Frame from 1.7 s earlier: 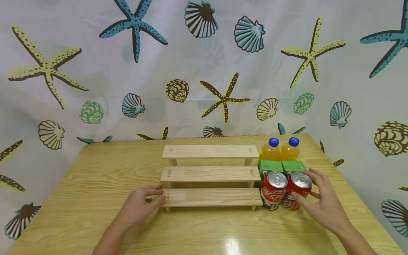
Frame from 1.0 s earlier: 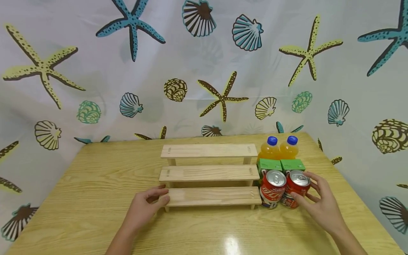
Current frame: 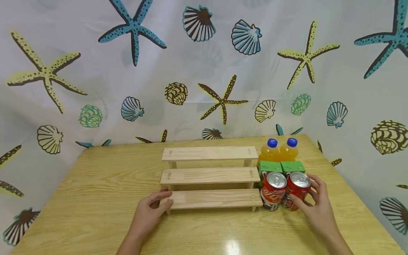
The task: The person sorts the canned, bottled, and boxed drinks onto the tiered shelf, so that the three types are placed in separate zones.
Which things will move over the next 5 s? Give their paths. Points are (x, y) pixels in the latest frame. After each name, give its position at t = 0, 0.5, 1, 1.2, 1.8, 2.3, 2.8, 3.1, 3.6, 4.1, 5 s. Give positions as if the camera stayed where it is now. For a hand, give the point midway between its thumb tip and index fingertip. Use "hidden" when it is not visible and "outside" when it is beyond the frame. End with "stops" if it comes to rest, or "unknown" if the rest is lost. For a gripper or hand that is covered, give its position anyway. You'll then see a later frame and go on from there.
red cola can: (296, 191) (296, 190) (296, 190) (296, 190) (296, 191) (299, 190) (301, 189) (304, 186) (306, 184) (308, 180) (311, 170)
right hand: (279, 177) (277, 178) (276, 180) (276, 181) (276, 180) (279, 179) (281, 177) (285, 175) (287, 173) (289, 168) (292, 160)

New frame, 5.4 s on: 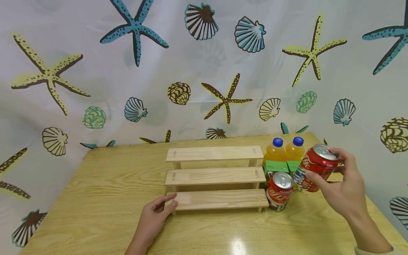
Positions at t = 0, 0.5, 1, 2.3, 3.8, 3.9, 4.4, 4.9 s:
red cola can: (316, 168) (309, 166) (303, 165) (276, 160) (241, 152) (239, 151) (232, 149) (223, 147)
right hand: (297, 157) (290, 156) (286, 155) (260, 152) (226, 144) (225, 144) (217, 141) (208, 139)

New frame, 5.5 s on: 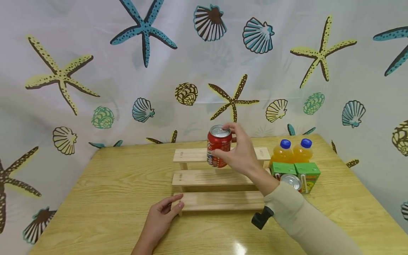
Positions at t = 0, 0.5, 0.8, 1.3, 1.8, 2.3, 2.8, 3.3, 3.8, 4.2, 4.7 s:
red cola can: (219, 146) (212, 143) (209, 142) (199, 140) (195, 140) stops
right hand: (206, 138) (199, 135) (196, 134) (188, 132) (184, 132) (181, 134) (185, 132) (190, 133) (193, 137) (195, 140) (199, 147)

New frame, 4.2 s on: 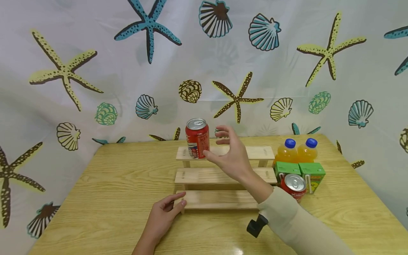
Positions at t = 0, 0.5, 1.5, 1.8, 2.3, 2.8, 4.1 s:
right hand: (198, 138) (202, 145) (216, 155) (224, 159) (236, 161) (249, 169) (274, 180)

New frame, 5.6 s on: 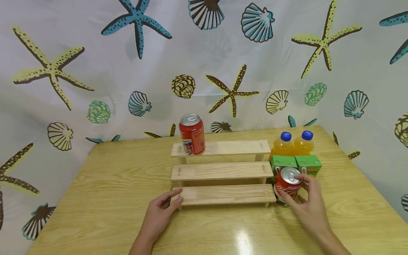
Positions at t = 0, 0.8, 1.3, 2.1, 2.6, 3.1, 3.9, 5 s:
red cola can: (287, 186) (287, 186) (287, 186) (291, 185) (289, 182) (286, 179) (274, 170) (258, 157)
right hand: (269, 178) (267, 176) (268, 175) (272, 174) (271, 171) (268, 169) (258, 160) (243, 149)

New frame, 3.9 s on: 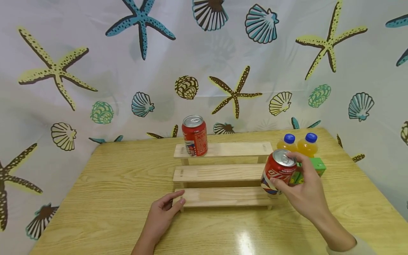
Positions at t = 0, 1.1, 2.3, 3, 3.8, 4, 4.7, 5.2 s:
red cola can: (278, 173) (262, 159) (258, 145) (252, 138) stops
right hand: (261, 162) (246, 151) (241, 138) (236, 131) (237, 129) (239, 129) (245, 136) (246, 141)

